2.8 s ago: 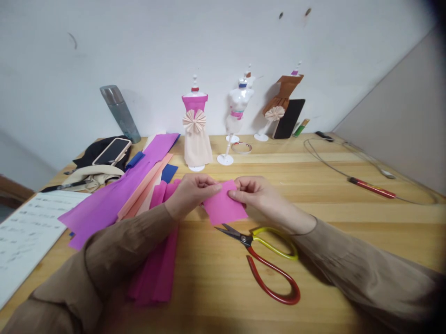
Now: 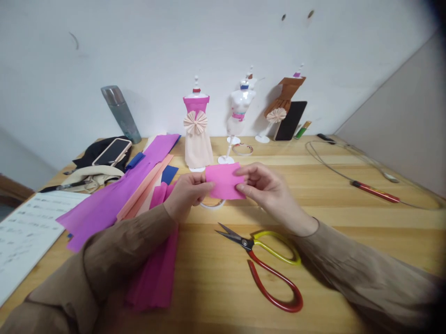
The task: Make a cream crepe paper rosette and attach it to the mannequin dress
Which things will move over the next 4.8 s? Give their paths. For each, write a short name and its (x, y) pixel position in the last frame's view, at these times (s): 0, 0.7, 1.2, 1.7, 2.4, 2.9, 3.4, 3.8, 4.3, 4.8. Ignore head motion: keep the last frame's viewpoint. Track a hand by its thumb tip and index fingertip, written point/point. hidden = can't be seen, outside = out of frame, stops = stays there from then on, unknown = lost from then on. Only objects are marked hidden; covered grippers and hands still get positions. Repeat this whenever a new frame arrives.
small pink crepe paper piece: (225, 182) (225, 182) (224, 182) (225, 191) (223, 181) (231, 179) (231, 180) (227, 176) (229, 182) (227, 177)
left hand: (219, 184)/(208, 192) (217, 187)/(217, 181) (214, 184)/(220, 181) (219, 185)/(216, 186) (214, 180)/(215, 181) (212, 186)/(224, 187) (220, 186)/(220, 174) (219, 181)/(217, 174) (215, 181)/(220, 176) (213, 183)/(221, 177)
right hand: (235, 186)/(236, 175) (235, 184)/(236, 179) (236, 185)/(235, 183) (231, 185)/(234, 185) (236, 181)/(236, 183) (248, 193)/(243, 193) (249, 182)/(247, 179) (237, 186)/(238, 177) (240, 184)/(239, 179) (240, 183)/(240, 180)

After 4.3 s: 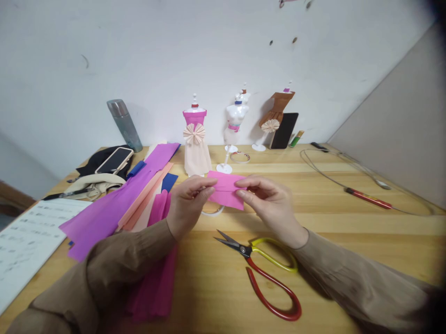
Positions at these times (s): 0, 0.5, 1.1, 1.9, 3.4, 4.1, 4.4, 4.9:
small pink crepe paper piece: (226, 189) (225, 185) (223, 187) (227, 198) (224, 203) (223, 200) (223, 200) (224, 206)
left hand: (213, 188)/(218, 184) (211, 190)/(219, 185) (212, 189)/(217, 189) (219, 193)/(218, 195) (228, 201)/(219, 202) (226, 199)/(221, 207) stops
right hand: (237, 191)/(236, 186) (237, 190)/(237, 187) (236, 189)/(234, 188) (233, 189)/(234, 188) (228, 193)/(234, 203) (228, 194)/(233, 198) (227, 194)/(232, 200) (225, 197)/(230, 204)

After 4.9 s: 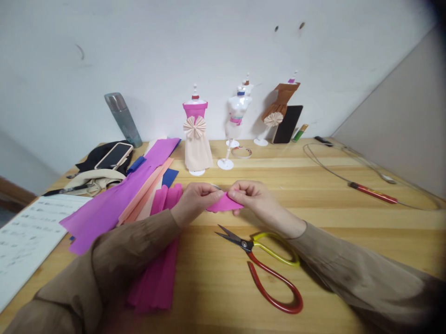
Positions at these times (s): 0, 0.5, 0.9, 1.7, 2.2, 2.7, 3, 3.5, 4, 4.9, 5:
small pink crepe paper piece: (225, 201) (225, 202) (225, 205) (224, 205) (225, 201) (227, 200) (226, 198) (227, 194) (224, 200) (226, 203) (230, 212)
left hand: (227, 193)/(222, 203) (229, 195)/(225, 202) (227, 196)/(223, 205) (222, 194)/(217, 205) (228, 197)/(217, 203) (228, 198)/(220, 203) (228, 198)/(219, 200) (222, 183)/(214, 200) (225, 205)/(220, 207) (217, 193)/(224, 198) (222, 204)/(230, 208)
right hand: (226, 191)/(232, 199) (224, 198)/(229, 200) (222, 202)/(228, 203) (225, 198)/(228, 205) (227, 192)/(234, 201) (226, 192)/(232, 200) (229, 189)/(235, 195) (226, 193)/(232, 199) (226, 195)/(225, 195) (240, 182)/(228, 180) (234, 194)/(220, 187)

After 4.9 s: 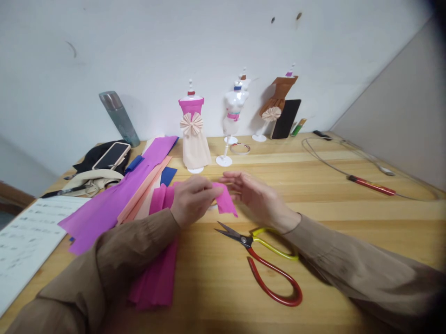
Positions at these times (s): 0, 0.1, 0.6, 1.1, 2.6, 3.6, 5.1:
small pink crepe paper piece: (224, 199) (228, 209) (231, 187) (227, 194) (223, 187) (226, 192) (225, 196)
left hand: (216, 190)/(223, 194) (220, 201)/(228, 205) (229, 200)/(231, 194) (228, 200)/(219, 201) (214, 178)/(215, 187) (217, 181)/(213, 191) (219, 182)/(214, 193)
right hand: (238, 179)/(226, 177) (232, 190)/(218, 184) (234, 186)/(235, 170) (228, 192)/(233, 192) (234, 182)/(234, 191) (224, 196)/(227, 195) (224, 196)/(231, 201)

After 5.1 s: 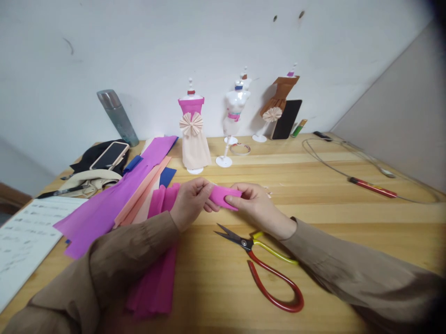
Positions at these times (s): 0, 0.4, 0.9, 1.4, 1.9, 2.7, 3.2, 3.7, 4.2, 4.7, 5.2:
small pink crepe paper piece: (225, 198) (226, 191) (219, 193) (217, 197) (214, 194) (216, 196) (217, 198) (218, 201) (220, 201) (220, 198) (237, 196)
left hand: (219, 184)/(214, 194) (211, 177)/(212, 190) (221, 195)/(219, 201) (220, 194)/(217, 196) (211, 184)/(214, 194) (213, 185)/(218, 196) (218, 191)/(219, 196) (220, 191)/(220, 200) (219, 190)/(220, 202) (230, 204)/(226, 214) (210, 185)/(206, 198)
right hand: (224, 198)/(231, 203) (228, 191)/(234, 198) (224, 194)/(230, 201) (223, 196)/(229, 204) (226, 192)/(230, 199) (224, 197)/(229, 199) (237, 181)/(229, 198) (225, 197)/(229, 202) (223, 202)/(231, 206) (226, 196)/(229, 198) (233, 188)/(239, 191)

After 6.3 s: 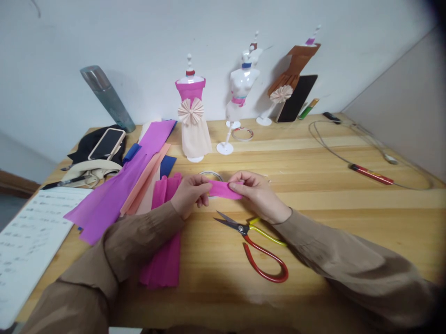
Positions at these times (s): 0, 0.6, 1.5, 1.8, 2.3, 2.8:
small pink crepe paper piece: (224, 190) (212, 175) (196, 160) (196, 160) (211, 175) (198, 168)
scissors with red and yellow handles: (254, 239) (254, 239) (254, 239) (254, 239) (253, 240) (297, 183)
left hand: (215, 185)/(211, 188) (208, 171)/(204, 178) (195, 157)/(186, 168) (192, 158)/(184, 168) (204, 169)/(201, 171) (192, 161)/(190, 166)
right hand: (228, 184)/(232, 186) (228, 184)/(228, 179) (221, 194)/(222, 192) (246, 235)/(249, 241) (270, 244)/(241, 230) (276, 192)/(259, 165)

